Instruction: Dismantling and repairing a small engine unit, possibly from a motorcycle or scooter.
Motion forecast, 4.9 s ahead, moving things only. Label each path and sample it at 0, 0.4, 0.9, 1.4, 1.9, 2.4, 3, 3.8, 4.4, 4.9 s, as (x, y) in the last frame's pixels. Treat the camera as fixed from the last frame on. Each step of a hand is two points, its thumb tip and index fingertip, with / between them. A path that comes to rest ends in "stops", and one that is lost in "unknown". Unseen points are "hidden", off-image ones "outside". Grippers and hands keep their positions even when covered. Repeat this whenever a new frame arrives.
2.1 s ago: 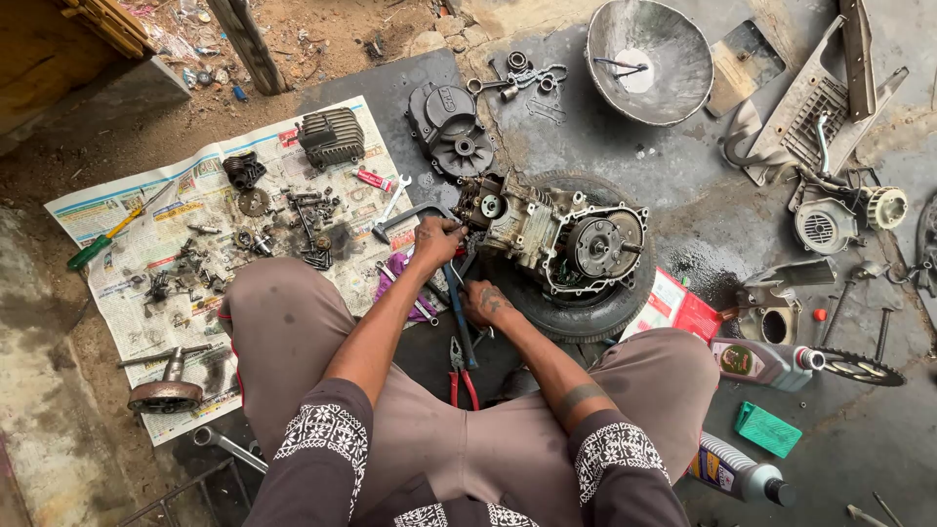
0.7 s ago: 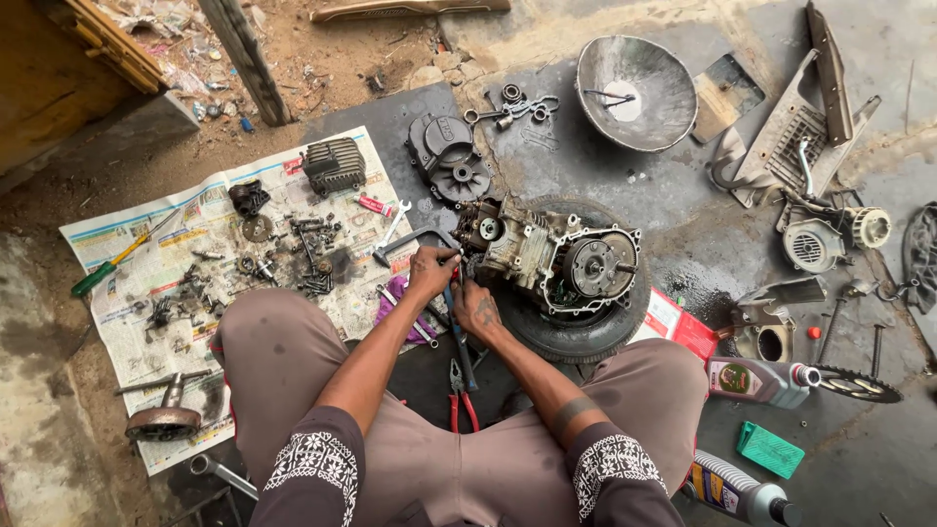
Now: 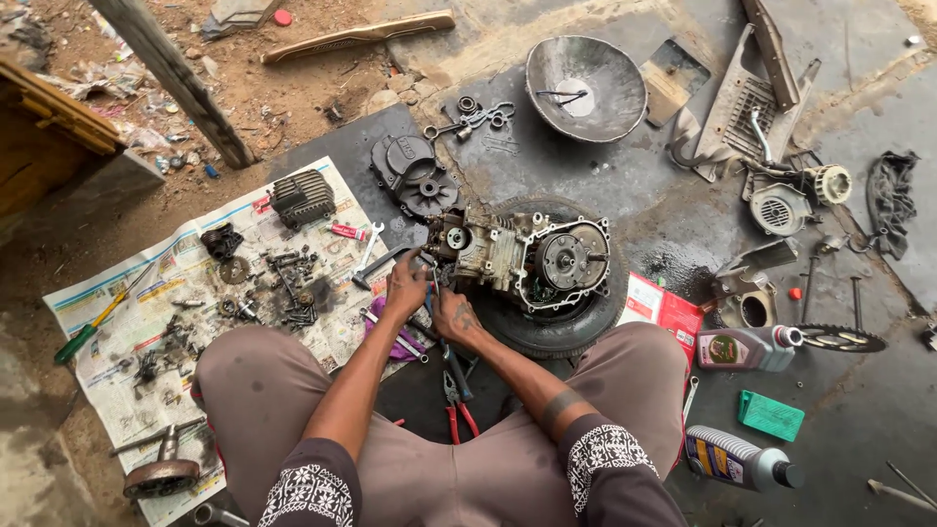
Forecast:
small silver ring spanner: (436, 284) (439, 286) (434, 287) (436, 286) (433, 286) (433, 288) (427, 292) (430, 315) (433, 283) (435, 284)
left hand: (424, 266)/(418, 251) (418, 268)/(416, 266) (422, 262)/(425, 267) (418, 264)/(421, 266) (419, 264)/(423, 266) (424, 263)/(423, 269) (424, 260)/(422, 259) (431, 265)/(426, 265) (419, 270)/(413, 257) (416, 271)/(415, 264)
right hand: (432, 296)/(438, 299) (432, 292)/(438, 303) (432, 296)/(434, 306) (429, 296)/(436, 307) (428, 296)/(436, 306) (429, 297)/(432, 306) (430, 309)/(436, 309) (430, 329)/(439, 328) (427, 297)/(434, 298) (430, 295)/(435, 298)

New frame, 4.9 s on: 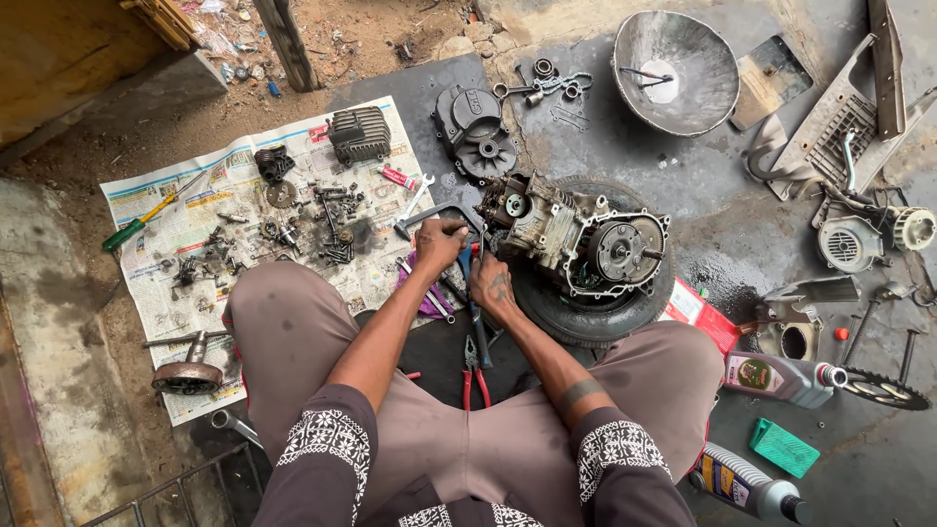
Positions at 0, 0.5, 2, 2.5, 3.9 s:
small silver ring spanner: (482, 247) (482, 247) (482, 250) (483, 249) (474, 273)
right hand: (475, 258)/(479, 261) (477, 259)/(478, 264) (477, 261)/(482, 263) (476, 260)/(480, 262) (478, 290)/(482, 288)

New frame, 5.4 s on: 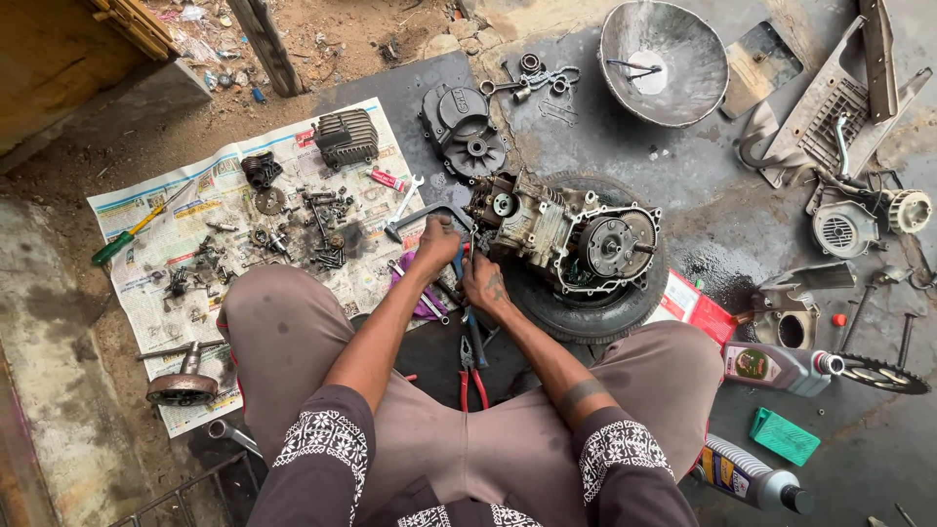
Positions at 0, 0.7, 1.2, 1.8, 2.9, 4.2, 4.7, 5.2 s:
small silver ring spanner: (471, 250) (476, 248) (475, 248) (476, 248) (476, 249) (462, 275) (469, 248) (476, 246)
left hand: (455, 231)/(447, 221) (465, 231)/(468, 220) (458, 235)/(467, 222) (465, 237)/(469, 225) (468, 232)/(471, 221) (477, 232)/(468, 226) (453, 220)/(454, 216) (473, 232)/(470, 220)
right hand: (463, 258)/(464, 267) (467, 257)/(468, 266) (468, 257)/(470, 262) (468, 257)/(470, 260) (467, 257)/(470, 261) (462, 288)/(469, 291) (464, 261)/(468, 266) (472, 255)/(472, 262)

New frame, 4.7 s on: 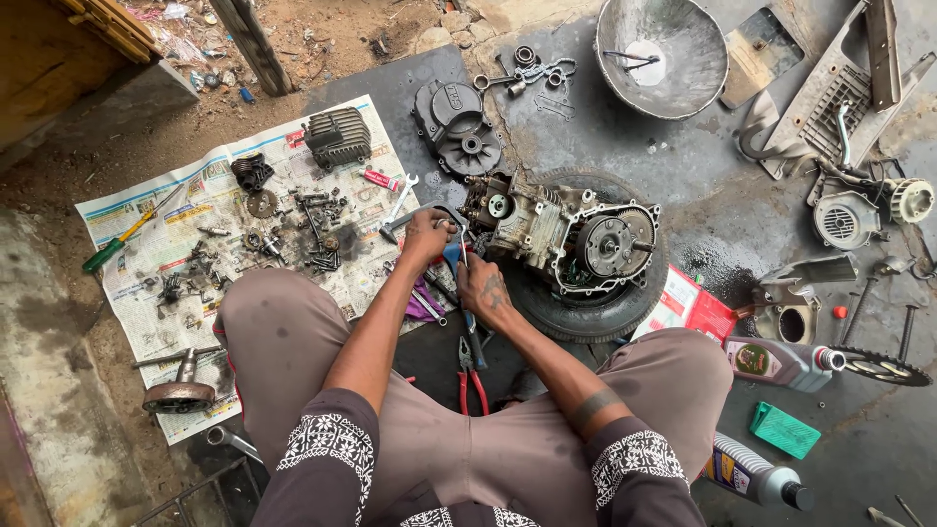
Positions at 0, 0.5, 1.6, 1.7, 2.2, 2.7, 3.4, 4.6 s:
small silver ring spanner: (464, 250) (471, 248) (468, 248) (469, 249) (471, 250) (446, 277) (451, 280) (458, 275)
left hand: (448, 221)/(449, 217) (468, 233)/(465, 220) (457, 230)/(457, 221) (457, 229)/(457, 220) (451, 228)/(454, 220) (467, 219)/(460, 231) (469, 227)/(463, 227) (464, 226)/(459, 227)
right hand: (459, 263)/(464, 268) (467, 257)/(467, 263) (468, 262)/(468, 267) (467, 264)/(467, 268) (466, 262)/(468, 270) (443, 291)/(452, 293) (453, 297)/(459, 295) (456, 287)/(464, 288)

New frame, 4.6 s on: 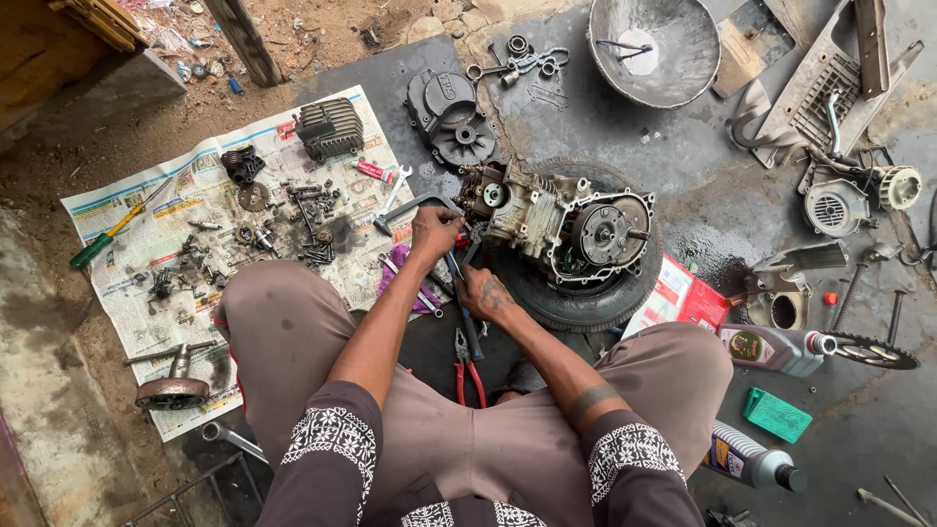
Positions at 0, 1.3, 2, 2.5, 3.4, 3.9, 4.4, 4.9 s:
small silver ring spanner: (457, 268) (461, 269) (464, 249) (466, 245) stops
right hand: (455, 280)/(463, 280) (460, 280)/(466, 281) (461, 265)/(467, 266) (459, 259)/(464, 260) (460, 254)/(462, 264) stops

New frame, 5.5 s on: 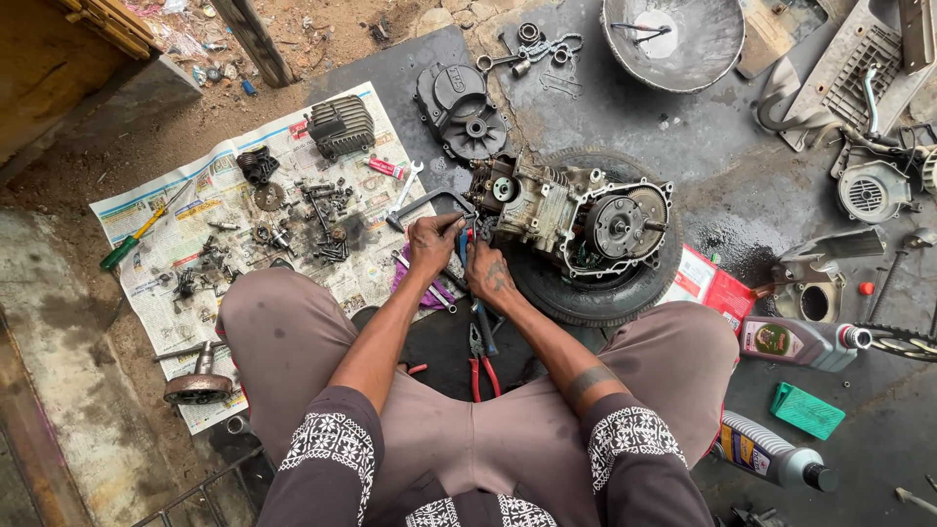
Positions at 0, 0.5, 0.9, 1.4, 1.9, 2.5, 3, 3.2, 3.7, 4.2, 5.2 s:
small silver ring spanner: (474, 237) (473, 237) (457, 245) (467, 270) (466, 269) (463, 267) (468, 246) (466, 246) (470, 241) stops
left hand: (461, 224)/(458, 216) (462, 221)/(460, 218) (429, 210)/(443, 204) (476, 212)/(466, 212) (472, 215)/(465, 216) (474, 215)/(467, 214) (451, 222)/(451, 211) (447, 219)/(444, 212) (452, 221)/(449, 213) (455, 223)/(453, 214) (462, 223)/(460, 215)
right hand: (468, 244)/(471, 252) (467, 246)/(471, 251) (455, 261)/(462, 259) (469, 282)/(476, 279) (465, 281)/(472, 281) (462, 279)/(471, 282) (461, 262)/(471, 266) (462, 260)/(470, 262) (465, 253)/(466, 258) stops

